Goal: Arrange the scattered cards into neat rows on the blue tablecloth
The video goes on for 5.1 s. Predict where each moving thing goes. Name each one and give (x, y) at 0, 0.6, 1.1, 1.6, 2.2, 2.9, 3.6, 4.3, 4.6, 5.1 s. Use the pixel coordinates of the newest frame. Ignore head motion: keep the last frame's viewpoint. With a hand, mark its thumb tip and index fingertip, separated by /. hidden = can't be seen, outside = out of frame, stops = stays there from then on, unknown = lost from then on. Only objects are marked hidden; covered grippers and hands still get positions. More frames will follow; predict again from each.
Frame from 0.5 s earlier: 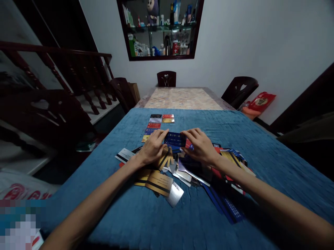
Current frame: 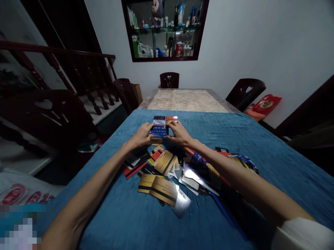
left hand: (152, 135)/(157, 127) (149, 137)/(153, 132) (150, 137)/(152, 136) (149, 136)/(152, 135) (146, 137)/(151, 137) (136, 143)/(141, 141) (123, 164)/(131, 154) (127, 165)/(130, 159) (127, 157)/(130, 156) (128, 153)/(133, 150)
right hand: (166, 137)/(164, 127) (161, 138)/(161, 131) (162, 137)/(161, 133) (162, 137)/(161, 135) (163, 137)/(161, 134) (159, 142)/(157, 142) (128, 175)/(135, 164) (139, 167)/(141, 164) (142, 157)/(143, 159) (148, 152)/(143, 148)

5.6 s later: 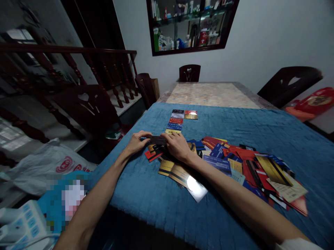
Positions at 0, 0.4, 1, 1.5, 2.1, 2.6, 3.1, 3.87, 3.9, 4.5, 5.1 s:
silver card: (158, 140) (157, 139) (158, 135) (163, 130) (173, 121) (176, 112) stops
left hand: (150, 139)/(152, 137) (150, 137)/(152, 136) (152, 134)/(154, 129) (157, 134)/(161, 124) (167, 124)/(171, 117) (171, 116)/(172, 113) (172, 116)/(173, 116) (172, 117)/(171, 117) (172, 117)/(171, 117) (172, 117)/(174, 116) (167, 116)/(170, 117)
right hand: (168, 142)/(160, 136) (166, 141)/(160, 134) (168, 137)/(163, 131) (172, 134)/(169, 127) (179, 126)/(178, 119) (182, 116)/(181, 112) (182, 117)/(181, 115) (182, 118)/(181, 116) stops

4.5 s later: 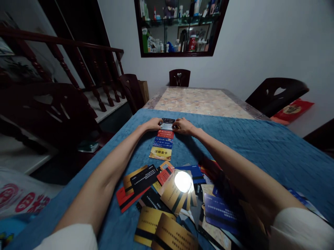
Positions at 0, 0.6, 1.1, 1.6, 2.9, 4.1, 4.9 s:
black card with white text: (145, 179) (145, 179) (145, 179) (143, 179) (142, 179) (145, 167) (145, 166)
left hand: (160, 129)/(163, 127) (154, 130)/(158, 130) (147, 158)/(151, 156) (142, 186)/(140, 176) (135, 184)/(133, 189) (132, 173)/(141, 162) (132, 173)/(140, 164)
right hand: (173, 130)/(172, 128) (173, 133)/(170, 131) (157, 163)/(154, 156) (152, 189)/(150, 174) (154, 175)/(148, 175) (160, 168)/(151, 161) (159, 175)/(151, 158)

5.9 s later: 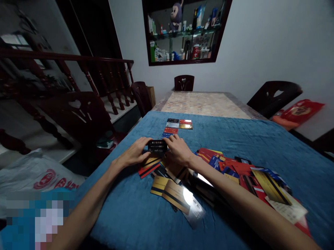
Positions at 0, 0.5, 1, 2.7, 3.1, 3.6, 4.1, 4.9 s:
black card with white text: (157, 147) (165, 130) (171, 117) (173, 119) stops
left hand: (149, 152)/(154, 141) (157, 134)/(162, 126) (165, 121)/(169, 117) (168, 121)/(170, 121) (166, 121)/(169, 120) (162, 123)/(164, 125) (156, 134)/(160, 137) (153, 155)/(151, 160)
right hand: (167, 152)/(163, 141) (173, 136)/(169, 127) (178, 122)/(174, 115) (179, 122)/(176, 120) (179, 122)/(176, 119) (180, 121)/(176, 121) (170, 132)/(168, 132) (161, 167)/(155, 158)

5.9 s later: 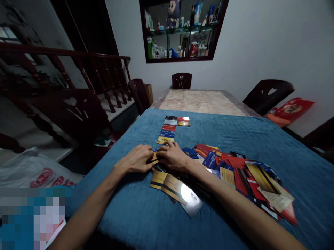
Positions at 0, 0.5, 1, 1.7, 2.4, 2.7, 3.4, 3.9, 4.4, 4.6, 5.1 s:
gold card with black stripe: (154, 158) (154, 156) (155, 151) (155, 149) (155, 146) (155, 146) (157, 141) (170, 132) (184, 118) (185, 116) (186, 119)
left hand: (153, 162)/(149, 164) (151, 158)/(152, 161) (149, 149)/(152, 152) (148, 147)/(152, 148) (148, 145)/(152, 144) (148, 144)/(153, 144) (151, 138)/(154, 138) (163, 130)/(167, 128) (174, 123)/(179, 113) (175, 121)/(181, 112) (178, 123)/(181, 119)
right hand: (159, 161)/(156, 157) (158, 157)/(157, 156) (163, 151)/(158, 149) (164, 149)/(160, 145) (164, 149)/(158, 141) (163, 149)/(159, 142) (164, 141)/(160, 136) (180, 133)/(173, 126) (190, 122)/(187, 114) (191, 121)/(188, 114) (190, 123)/(188, 118)

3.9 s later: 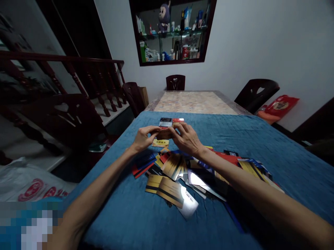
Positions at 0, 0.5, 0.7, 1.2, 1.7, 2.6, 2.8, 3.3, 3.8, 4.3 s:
gold card with black stripe: (164, 134) (177, 119) (178, 118) (180, 121) (179, 122) stops
left hand: (157, 133)/(161, 130) (168, 125)/(173, 115) (170, 123)/(175, 114) (173, 125)/(175, 121) (174, 126)/(175, 123) (174, 126)/(174, 124) (174, 126)/(174, 125) (173, 127)/(174, 123) (165, 132)/(167, 129) (152, 151)/(155, 148)
right hand: (174, 135)/(167, 128) (184, 123)/(181, 115) (185, 122)/(182, 115) (185, 125)/(183, 120) (183, 126)/(182, 122) (183, 127)/(182, 125) (183, 126)/(182, 125) (184, 127)/(183, 125) (180, 128)/(177, 126) (159, 151)/(156, 148)

